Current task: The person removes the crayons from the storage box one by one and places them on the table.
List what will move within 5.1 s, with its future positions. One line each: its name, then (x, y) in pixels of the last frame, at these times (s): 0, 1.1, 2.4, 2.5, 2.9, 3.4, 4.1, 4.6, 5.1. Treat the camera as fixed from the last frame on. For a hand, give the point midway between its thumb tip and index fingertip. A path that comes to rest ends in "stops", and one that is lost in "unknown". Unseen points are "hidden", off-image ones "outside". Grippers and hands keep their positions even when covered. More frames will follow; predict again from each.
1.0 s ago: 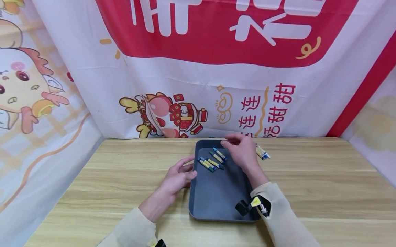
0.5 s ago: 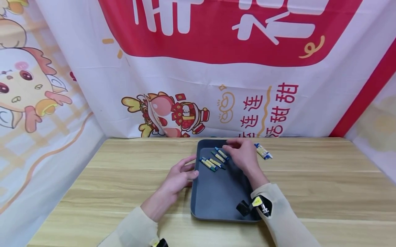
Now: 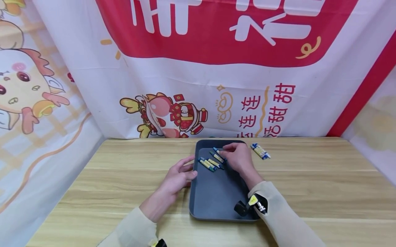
light blue crayon with yellow wrapper: (218, 152) (219, 156) (219, 145) (222, 143) (240, 136) (258, 138) (264, 146) stops
right hand: (219, 149) (218, 156) (220, 146) (221, 143) (239, 137) (256, 138) (263, 147) stops

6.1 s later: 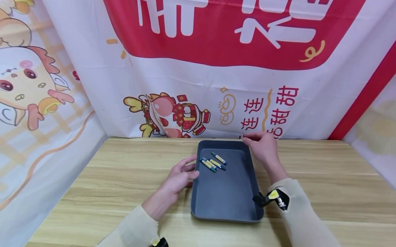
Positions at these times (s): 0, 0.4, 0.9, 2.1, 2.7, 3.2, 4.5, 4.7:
dark blue crayon with yellow wrapper: (220, 158) (220, 158) (220, 158) (219, 157) (219, 157) (217, 154) (226, 143) (237, 139)
right hand: (241, 136) (226, 138) (219, 146) (216, 157) (216, 157) (215, 154) (225, 143) (235, 140)

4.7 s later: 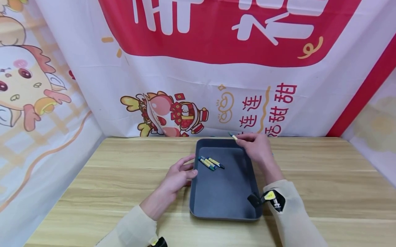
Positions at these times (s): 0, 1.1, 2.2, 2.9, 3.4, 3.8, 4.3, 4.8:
dark blue crayon with yellow wrapper: (235, 138) (267, 145) (266, 147) stops
right hand: (233, 138) (265, 145) (266, 146) (265, 142) (246, 134) (230, 137) (217, 146) (217, 152)

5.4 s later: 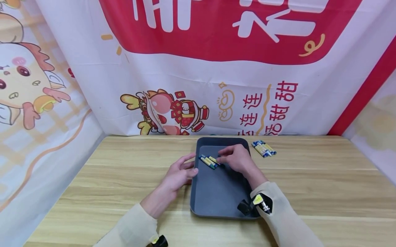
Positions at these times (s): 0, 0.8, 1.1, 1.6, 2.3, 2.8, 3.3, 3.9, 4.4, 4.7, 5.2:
navy crayon with yellow wrapper: (214, 161) (214, 160) (213, 160) (213, 161) (215, 157) (216, 154) (223, 148) (245, 138) (261, 139) (268, 140) (269, 143)
right hand: (215, 156) (212, 160) (212, 161) (212, 161) (214, 158) (215, 154) (222, 148) (243, 138) (258, 139) (265, 141) (267, 143)

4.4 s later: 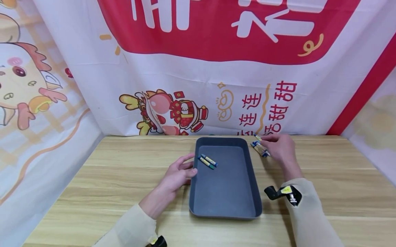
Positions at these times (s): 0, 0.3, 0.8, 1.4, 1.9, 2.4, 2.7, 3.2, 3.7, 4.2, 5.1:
navy crayon with yellow wrapper: (260, 139) (267, 140) (268, 143) (268, 145) stops
right hand: (258, 139) (264, 141) (267, 143) (267, 145) (267, 144) (269, 144) (269, 145) (269, 145) (264, 137) (241, 133) (212, 144)

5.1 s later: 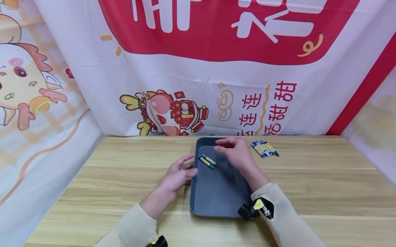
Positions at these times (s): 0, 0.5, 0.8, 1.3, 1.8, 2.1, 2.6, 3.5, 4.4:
teal-blue crayon with yellow wrapper: (210, 161) (210, 161) (210, 161) (210, 161) (209, 160) (209, 159) (210, 159) (213, 151) (236, 135)
right hand: (213, 144) (212, 148) (212, 150) (210, 155) (209, 159) (209, 160) (209, 159) (213, 151) (235, 136)

